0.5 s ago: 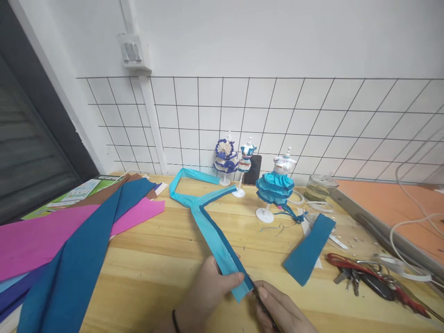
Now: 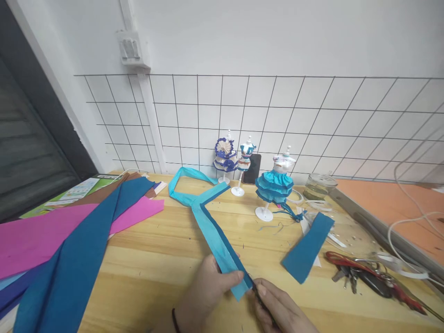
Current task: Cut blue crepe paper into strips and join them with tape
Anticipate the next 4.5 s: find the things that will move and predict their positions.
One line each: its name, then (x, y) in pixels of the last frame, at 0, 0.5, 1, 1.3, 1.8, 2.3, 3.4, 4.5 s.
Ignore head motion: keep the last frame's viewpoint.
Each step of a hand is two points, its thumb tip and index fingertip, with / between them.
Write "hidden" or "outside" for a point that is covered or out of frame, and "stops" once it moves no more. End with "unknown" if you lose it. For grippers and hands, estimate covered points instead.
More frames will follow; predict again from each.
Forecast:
left hand: (246, 273)/(240, 261) (245, 272)/(240, 262) (247, 272)/(244, 262) (249, 271)/(244, 260) (249, 272)/(245, 260) (248, 272)/(245, 259) (253, 279)/(249, 265) (255, 284)/(250, 273)

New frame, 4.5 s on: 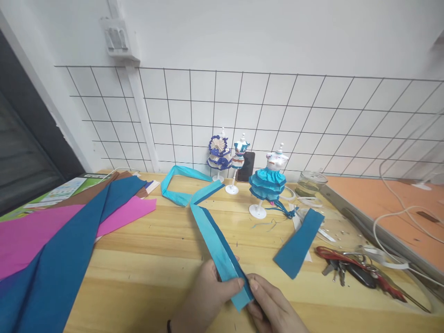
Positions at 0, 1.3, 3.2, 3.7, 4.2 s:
light blue crepe strip with dark blue edge: (216, 244) (220, 246) (219, 255) stops
black and yellow thread snips: (257, 303) (253, 285) hidden hidden hidden
left hand: (247, 283)/(243, 272) (243, 270)/(244, 267) (244, 279)/(232, 255) (243, 279)/(235, 256) (245, 279)/(235, 257)
right hand: (250, 290)/(239, 286) (251, 278)/(245, 295) unknown

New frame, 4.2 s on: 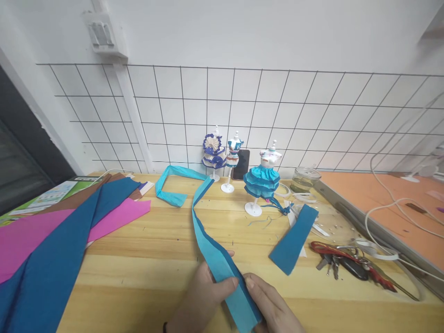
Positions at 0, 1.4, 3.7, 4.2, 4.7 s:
left hand: (240, 278)/(230, 257) (240, 278)/(229, 250) (243, 279)/(241, 260) (243, 279)/(239, 261) (242, 278)/(235, 253)
right hand: (243, 296)/(235, 295) (245, 275)/(243, 298) unknown

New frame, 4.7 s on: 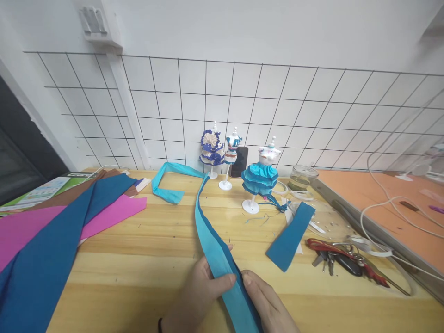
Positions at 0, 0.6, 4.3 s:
right hand: (247, 277)/(232, 289) (247, 274)/(234, 295) (246, 276)/(238, 297)

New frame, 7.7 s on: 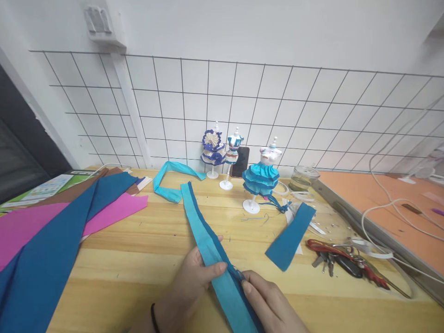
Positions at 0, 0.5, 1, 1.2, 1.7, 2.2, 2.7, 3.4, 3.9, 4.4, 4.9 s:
light blue crepe strip with dark blue edge: (213, 259) (214, 258) (213, 256) (213, 257) (220, 261) (220, 262) (220, 262) (221, 261) (223, 263) (213, 258) (213, 257)
left hand: (231, 263)/(223, 240) (231, 264)/(225, 238) (230, 260)/(225, 239) (230, 263)/(225, 240) (239, 273)/(230, 245) (239, 274)/(229, 245) (239, 274)/(228, 243) (239, 274)/(228, 242) (241, 278)/(238, 255) (231, 261)/(225, 236) (228, 259)/(218, 231)
right hand: (243, 283)/(236, 298) (241, 282)/(235, 291) (244, 278)/(239, 296) (246, 278)/(237, 296) (241, 325)/(237, 275) unknown

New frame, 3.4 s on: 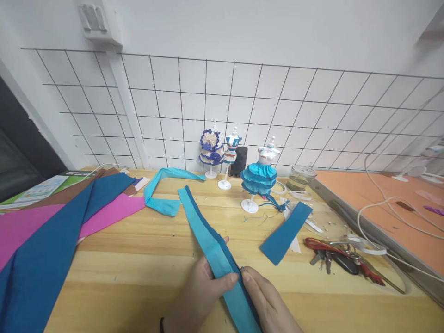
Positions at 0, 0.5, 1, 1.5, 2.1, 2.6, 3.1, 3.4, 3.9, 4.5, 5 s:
black and yellow thread snips: hidden hidden (239, 274) (242, 278) (244, 280) (243, 278) (250, 286) (245, 280) (252, 284) (279, 253) (260, 275)
thin dark blue paper trimming: hidden hidden hidden (239, 276) (241, 277) (239, 275) (236, 272) (241, 278) (252, 281) (289, 271) (270, 302)
left hand: (239, 274)/(228, 241) (241, 278)/(237, 254) (231, 261)/(224, 236) (228, 259)/(217, 231) (228, 260)/(218, 232) (228, 264)/(223, 237) (229, 265)/(224, 239) (231, 272)/(228, 242) (232, 272)/(233, 247) (224, 267)/(223, 237) (230, 277)/(226, 244)
right hand: (247, 272)/(234, 280) (246, 270)/(241, 293) (243, 283)/(236, 296) (240, 282)/(233, 287) (243, 284)/(237, 288) (250, 285)/(240, 283) (247, 270)/(255, 307) (247, 287)/(251, 308) (259, 288)/(240, 280) (260, 256)/(256, 252) (241, 294)/(240, 273)

